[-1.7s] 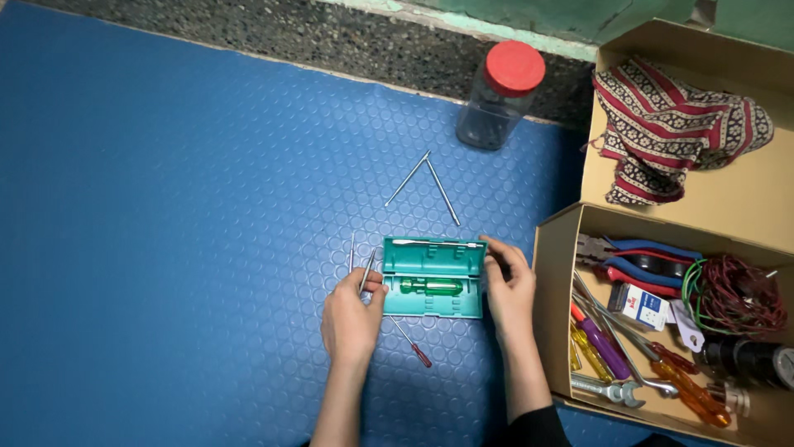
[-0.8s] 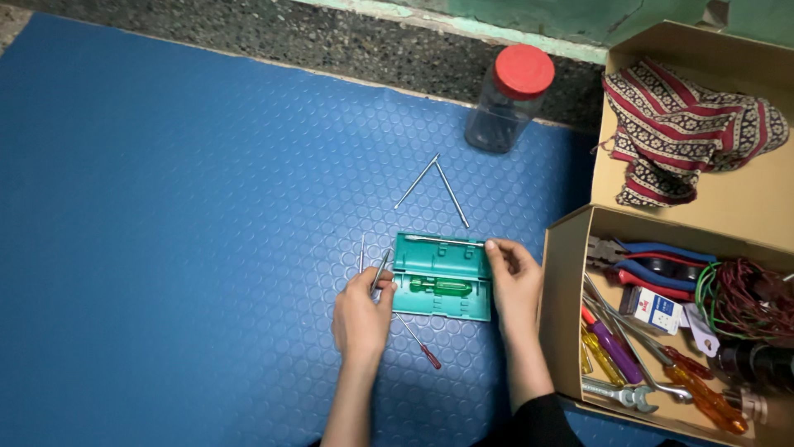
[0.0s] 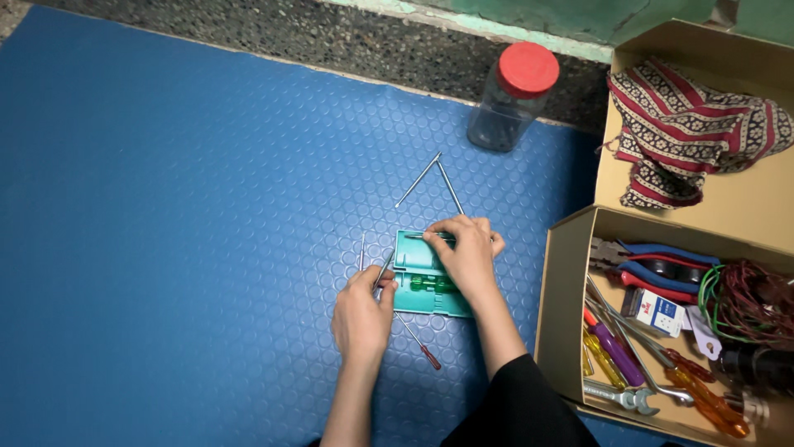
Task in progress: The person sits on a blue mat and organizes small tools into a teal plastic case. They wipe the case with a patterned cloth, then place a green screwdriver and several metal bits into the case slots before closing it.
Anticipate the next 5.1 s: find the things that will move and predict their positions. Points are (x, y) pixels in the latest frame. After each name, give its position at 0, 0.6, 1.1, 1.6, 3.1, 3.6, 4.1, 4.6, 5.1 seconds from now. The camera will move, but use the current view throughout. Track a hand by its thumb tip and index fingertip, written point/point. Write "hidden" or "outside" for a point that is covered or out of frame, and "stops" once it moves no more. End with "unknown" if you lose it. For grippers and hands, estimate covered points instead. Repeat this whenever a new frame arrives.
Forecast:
pointed metal bit: (383, 271) (385, 269) (382, 270) (391, 271) (450, 264) (455, 255) (446, 246) stops
left hand: (391, 283)/(387, 278) (393, 285)/(387, 279) (391, 284)/(385, 279) (393, 282)/(392, 260) (405, 274)/(408, 251) (396, 277)/(397, 254) (416, 290)/(413, 261) stops
right hand: (427, 237)/(430, 234) (426, 242)/(431, 237) (420, 257)/(425, 241) (411, 242)/(417, 240) (485, 271)/(478, 264) (488, 262)/(481, 254) (481, 254)/(480, 247) (476, 255)/(473, 249) (479, 263)/(468, 249)

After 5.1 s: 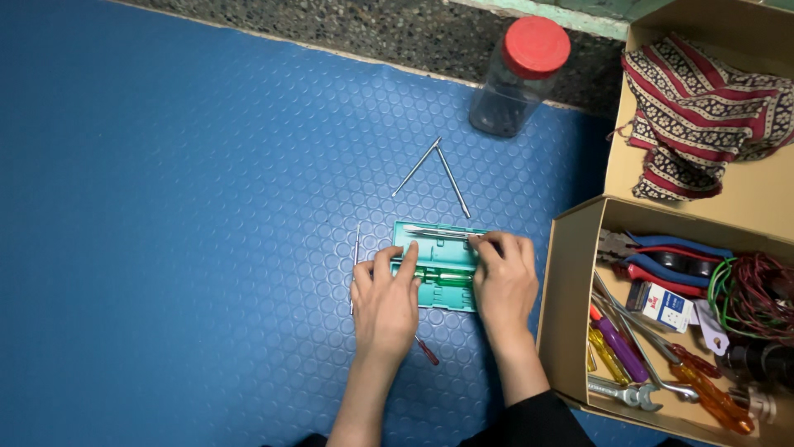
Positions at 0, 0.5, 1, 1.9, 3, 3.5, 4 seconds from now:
right hand: (483, 254)/(472, 240) (435, 257)/(439, 231) (420, 265)/(438, 232) (478, 261)/(482, 244) (470, 260)/(480, 245) stops

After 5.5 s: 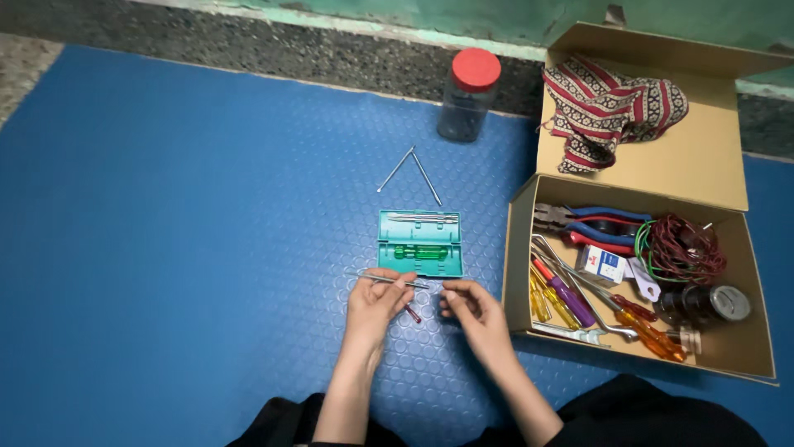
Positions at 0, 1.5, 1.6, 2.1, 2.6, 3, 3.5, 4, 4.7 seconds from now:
thin metal bit: (391, 281) (423, 278) (423, 277) (421, 277) (418, 278) (419, 270) (422, 274) stops

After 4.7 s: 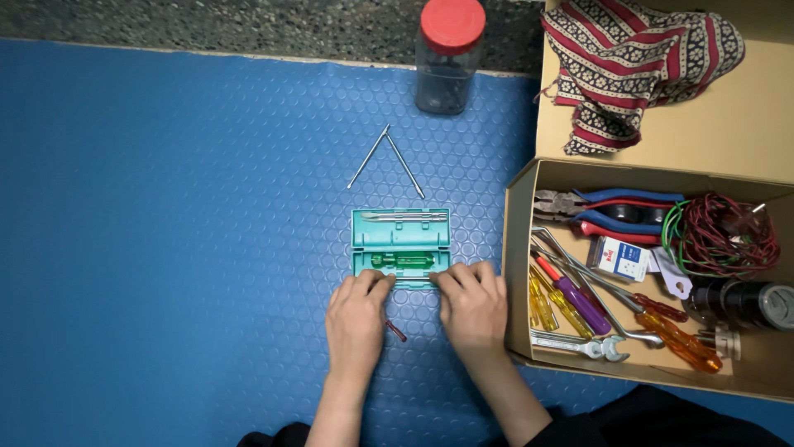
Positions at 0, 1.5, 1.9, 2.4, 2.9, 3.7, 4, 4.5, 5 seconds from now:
pointed metal bit: (404, 220) (404, 220) (404, 220) (404, 220) (404, 211) (437, 158) (448, 239) (487, 209) (464, 207)
thin metal bit: (411, 278) (410, 270) (408, 227) (397, 273) (382, 273) (375, 266) (385, 259) (418, 218) (405, 218)
left hand: (383, 296)/(391, 278) (384, 285)/(382, 253) (386, 285)/(375, 236) (379, 281)/(385, 261) (381, 278)/(387, 262) (380, 268)/(384, 256) (377, 268)/(381, 249) (386, 267)/(382, 240) (396, 277)/(392, 245)
right hand: (442, 289)/(432, 276) (444, 271)/(442, 262) (448, 234)/(446, 229) (421, 237)/(423, 222) (425, 210)/(421, 195) (439, 180)/(450, 174) (435, 256)/(439, 245) (468, 213)/(465, 212) (452, 215)/(463, 207)

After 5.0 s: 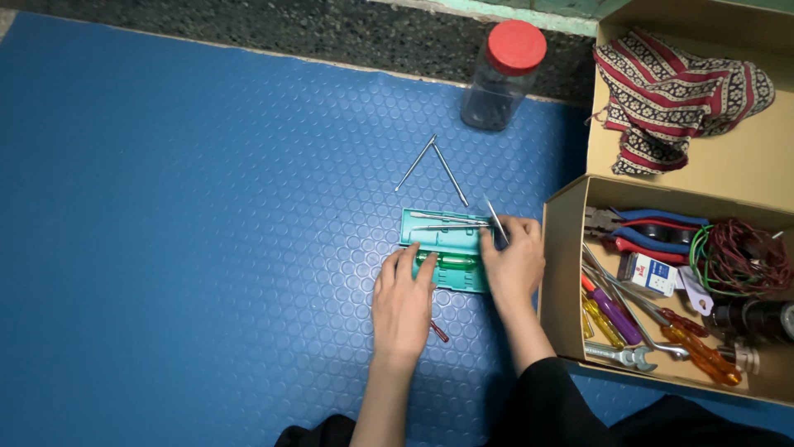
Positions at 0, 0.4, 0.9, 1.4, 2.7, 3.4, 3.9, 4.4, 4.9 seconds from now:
pointed metal bit: (498, 222) (462, 221) (469, 209) (480, 193) (548, 240) (530, 235) (491, 279) (485, 284) (472, 281)
thick metal bit: (450, 174) (450, 174) (450, 174) (454, 172) (490, 219) (456, 251) (453, 279) (452, 287) (450, 287)
slim metal bit: (416, 163) (416, 163) (416, 163) (416, 163) (428, 190) (426, 204) stops
left hand: (432, 285)/(431, 253) (433, 284)/(432, 254) (423, 284)/(431, 254) (435, 273)/(426, 246) (422, 271)/(416, 242) (408, 257)/(408, 242) (425, 287)/(429, 268) (423, 289)/(431, 273) (427, 295)/(432, 285)
right hand: (484, 230)/(494, 223) (464, 228)/(470, 223) (464, 222)/(470, 220) (480, 201)/(481, 199) (522, 243)/(522, 241) (496, 259)/(500, 250) (483, 286)/(486, 278) (478, 290)/(479, 282) (473, 287)/(476, 284)

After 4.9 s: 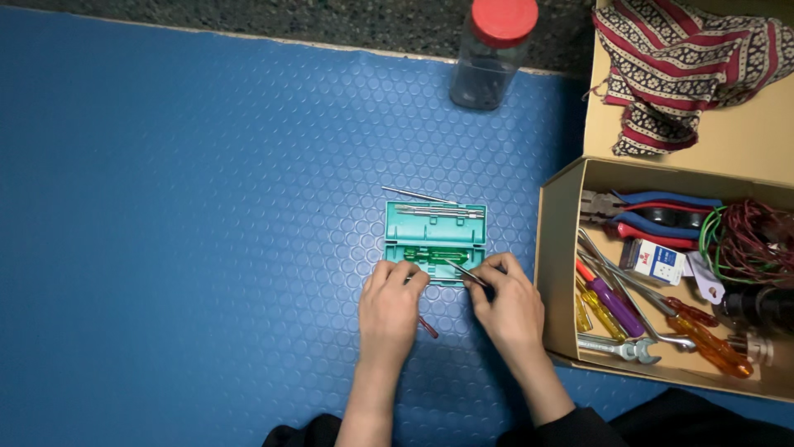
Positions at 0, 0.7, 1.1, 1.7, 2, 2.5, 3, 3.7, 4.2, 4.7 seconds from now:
flat-tipped metal bit: (439, 210) (439, 210) hidden hidden hidden (555, 232) (589, 259) (572, 258) (568, 264) (561, 266)
pointed metal bit: (468, 273) (433, 204) (402, 191) (391, 201) (399, 190) (657, 186) (684, 226) (651, 229) (641, 231) (631, 234)
thick metal bit: (443, 282) (444, 282) (442, 276) (439, 271) (438, 271) (443, 205) (442, 212) (449, 219) (449, 211) (461, 208)
left hand: (419, 290)/(425, 279) (425, 280)/(425, 274) (425, 275)/(426, 269) (422, 268)/(423, 264) (422, 268)/(422, 264) (416, 213)/(417, 203) (421, 218)/(422, 208) (422, 207)/(427, 196) (429, 205)/(425, 198) (450, 209)/(456, 204)
right hand: (469, 280)/(472, 276) (446, 211)/(443, 203) (411, 211)/(416, 194) (416, 201)/(421, 193) (423, 182)/(429, 179) (621, 193)/(612, 181) (644, 228)/(634, 217) (620, 228)/(607, 218) (610, 234)/(594, 222) (601, 237)/(587, 226)

